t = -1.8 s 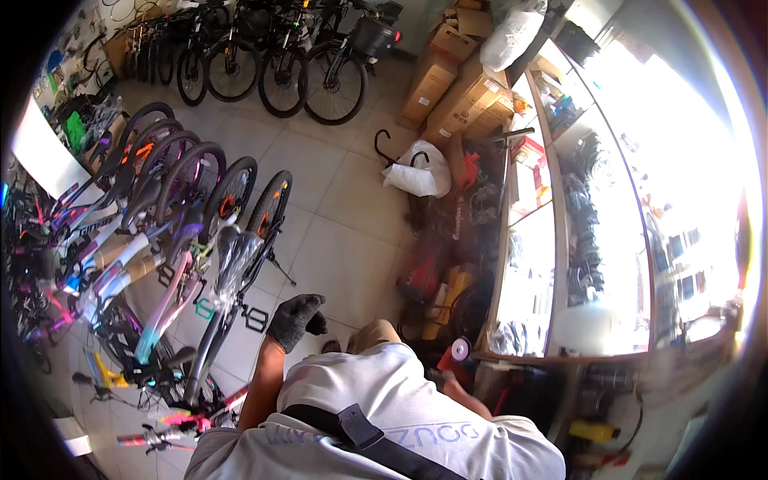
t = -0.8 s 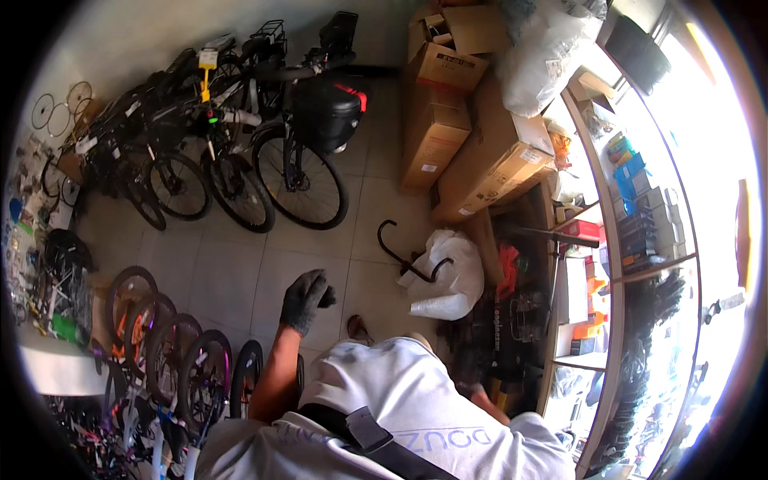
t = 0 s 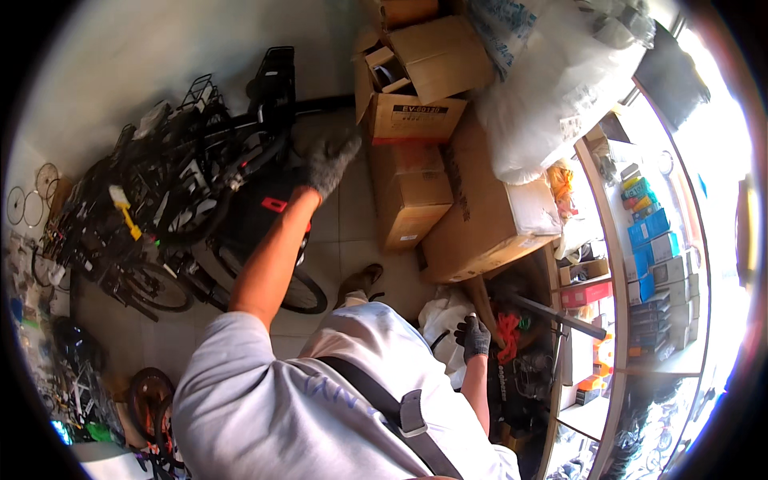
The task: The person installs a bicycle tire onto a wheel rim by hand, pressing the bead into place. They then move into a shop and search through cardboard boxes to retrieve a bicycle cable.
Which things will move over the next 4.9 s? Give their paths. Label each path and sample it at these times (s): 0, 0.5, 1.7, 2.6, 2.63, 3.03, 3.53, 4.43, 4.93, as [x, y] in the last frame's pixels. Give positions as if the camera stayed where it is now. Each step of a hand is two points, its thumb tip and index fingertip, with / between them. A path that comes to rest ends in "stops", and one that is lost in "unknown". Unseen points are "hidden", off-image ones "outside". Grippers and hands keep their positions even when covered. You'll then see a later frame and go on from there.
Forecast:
open cardboard box with large flaps: [418, 26] [423, 19] [492, 8] [454, 28] [455, 27] [453, 9] [441, 27] [448, 29] [473, 23]
black cable with connectors: hidden hidden hidden hidden hidden [411, 28] outside [621, 183] [620, 221]
black ring-shaped bike part with thin wire: hidden hidden hidden hidden hidden hidden [444, 39] [561, 182] [551, 200]
left hand: [348, 140]/[349, 131] [401, 16]/[382, 15] outside [410, 9]/[404, 7] [410, 8]/[404, 7] [418, 3]/[410, 3] [410, 21]/[402, 20] [412, 42]/[406, 49] [503, 185]/[519, 128]
right hand: [472, 315]/[464, 320] [471, 226]/[464, 231] [421, 75]/[422, 66] [403, 83]/[410, 85] [400, 84]/[408, 86] [423, 26]/[423, 21] outside [701, 191]/[720, 180] [696, 261]/[714, 258]

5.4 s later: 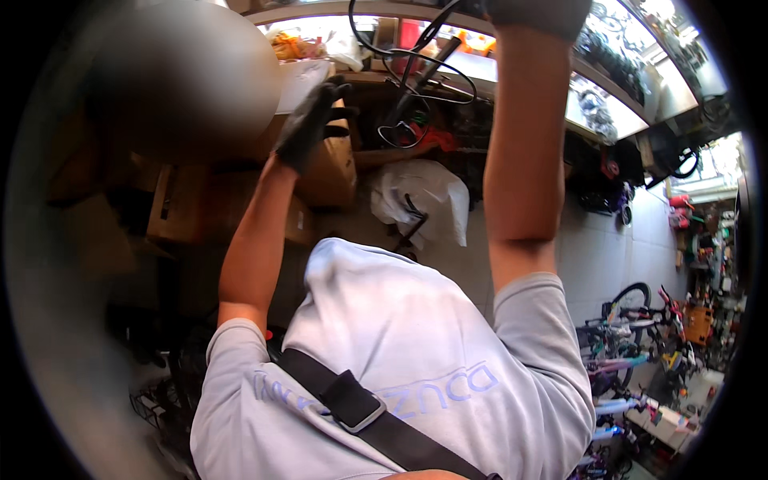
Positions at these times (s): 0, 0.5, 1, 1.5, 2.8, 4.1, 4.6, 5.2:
black cable with connectors: [414, 42] [484, 68] [542, 131] [363, 160] [385, 168] [368, 170] [360, 174] [296, 232]
black ring-shaped bike part with thin wire: [400, 132] [472, 166] [317, 186] [302, 157] [330, 183] [318, 187] [308, 191] [230, 203]
left hand: [341, 98]/[339, 80] [466, 173]/[479, 161] [295, 173]/[302, 176] [257, 162]/[261, 167] [302, 190]/[305, 189] [302, 202]/[313, 196] [304, 204]/[310, 201] [219, 221]/[229, 201]
right hand: outside outside [679, 115]/[671, 113] [368, 154]/[363, 147] [344, 173]/[338, 165] [330, 182]/[326, 174] [321, 185]/[316, 178] [297, 241]/[288, 239]

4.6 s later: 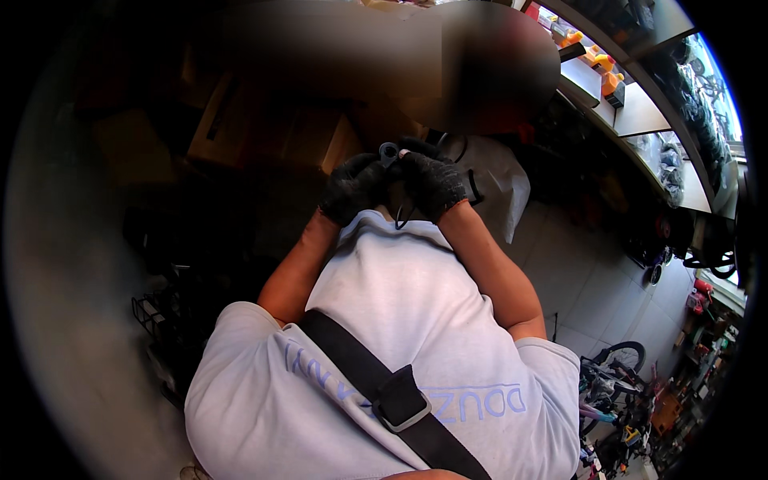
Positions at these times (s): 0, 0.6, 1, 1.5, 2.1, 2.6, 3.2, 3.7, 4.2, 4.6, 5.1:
open cardboard box with large flaps: hidden [121, 99] [121, 99] [113, 93] [79, 118] [89, 106] stops
black cable with connectors: [450, 154] [361, 192] [312, 135] [251, 88] [158, 81] [131, 71] [123, 68] [126, 70] [128, 65] [127, 69] [138, 71]
black ring-shaped bike part with thin wire: [388, 152] [299, 150] [292, 148] [132, 168] [152, 142] hidden hidden hidden hidden hidden hidden
left hand: [380, 167]/[386, 163] [281, 168]/[297, 146] [298, 174]/[302, 159] [143, 172]/[148, 174] [161, 139]/[157, 140] [197, 141]/[197, 141] [169, 124]/[169, 130] [176, 124]/[174, 122] [165, 122]/[169, 119] [184, 118]/[187, 110] [190, 120]/[190, 113]
right hand: [404, 152]/[400, 141] [359, 202]/[349, 195] [309, 133]/[300, 135] [207, 50]/[209, 41] [128, 36]/[126, 22] unknown

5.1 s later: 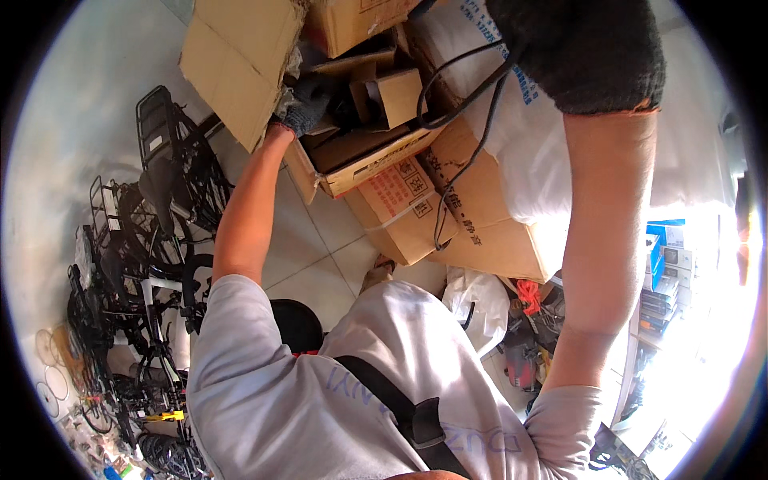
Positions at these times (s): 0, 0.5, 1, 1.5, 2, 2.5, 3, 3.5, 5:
open cardboard box with large flaps: [342, 22] [383, 33] [452, 40] [455, 46] [405, 122] [466, 126] [511, 167] stops
black cable with connectors: [474, 102] [476, 134] [480, 141] [478, 145] [475, 202] [491, 235] [489, 265] [538, 304] [475, 371]
small clear plastic bag of parts: hidden hidden hidden hidden [323, 148] [336, 154] [464, 274] [496, 288] [514, 319]
left hand: [329, 95]/[332, 84] [339, 90]/[335, 78] [342, 84]/[337, 76] [336, 95]/[332, 85] [320, 112]/[317, 92] [330, 176]/[336, 156] [434, 302]/[443, 291] [476, 297]/[477, 284] [507, 321]/[511, 299]
right hand: outside outside [538, 7]/outside [505, 1]/outside [513, 27]/[487, 32] [515, 113]/[490, 125] [465, 285]/[454, 281] [501, 314]/[494, 302] [503, 343]/[505, 329]

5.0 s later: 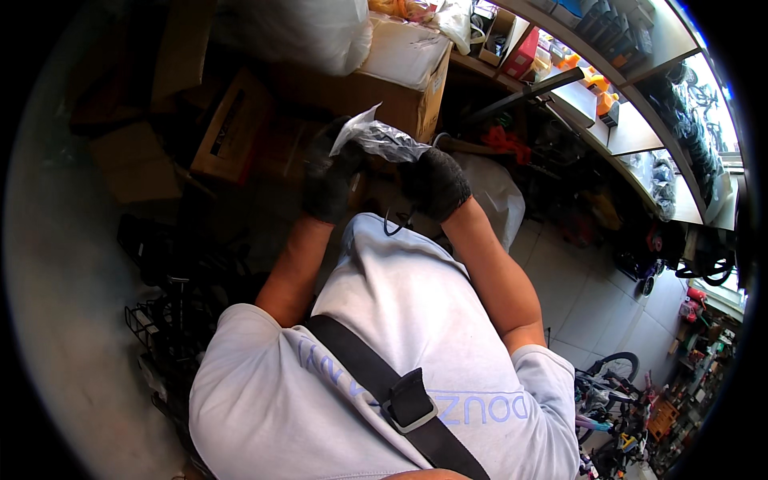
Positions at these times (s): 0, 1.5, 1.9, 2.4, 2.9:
open cardboard box with large flaps: [138, 66] [102, 107] [87, 103] [73, 135] [80, 117]
black cable with connectors: [400, 221] [335, 190] [299, 166] [293, 168] [301, 86]
small clear plastic bag of parts: [378, 137] [308, 157] [279, 145] [272, 144] [265, 136]
left hand: [356, 141]/[354, 124] [163, 102]/[141, 97] [125, 77]/[99, 78] [51, 121]/[48, 126] [57, 113]/[53, 118]
right hand: [402, 170]/[385, 156] [326, 170]/[308, 162] [298, 155]/[276, 144] [286, 155]/[269, 144] [287, 118]/[280, 112]

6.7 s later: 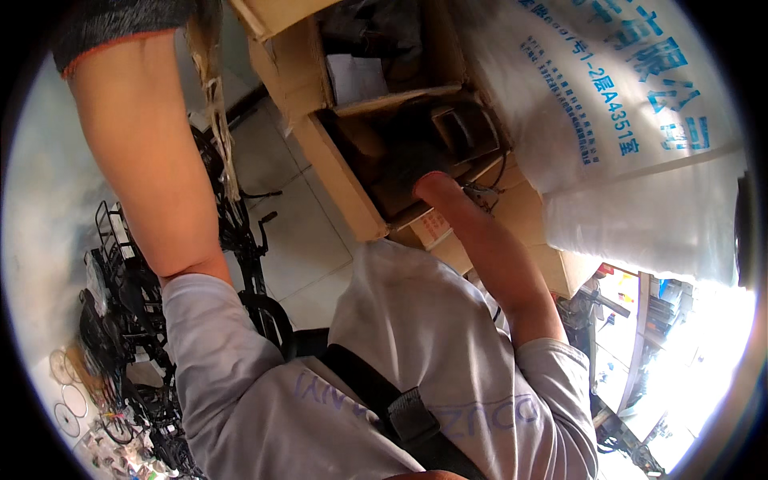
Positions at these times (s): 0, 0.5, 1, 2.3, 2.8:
open cardboard box with large flaps: hidden hidden [351, 60] hidden outside
black cable with connectors: [486, 162] [490, 125] [522, 225] [407, 241] [460, 204]
right hand: [386, 168]/[392, 140] [412, 154]/[416, 142] [549, 227]/[546, 200] [411, 251]/[402, 238] [451, 135]/[445, 122]

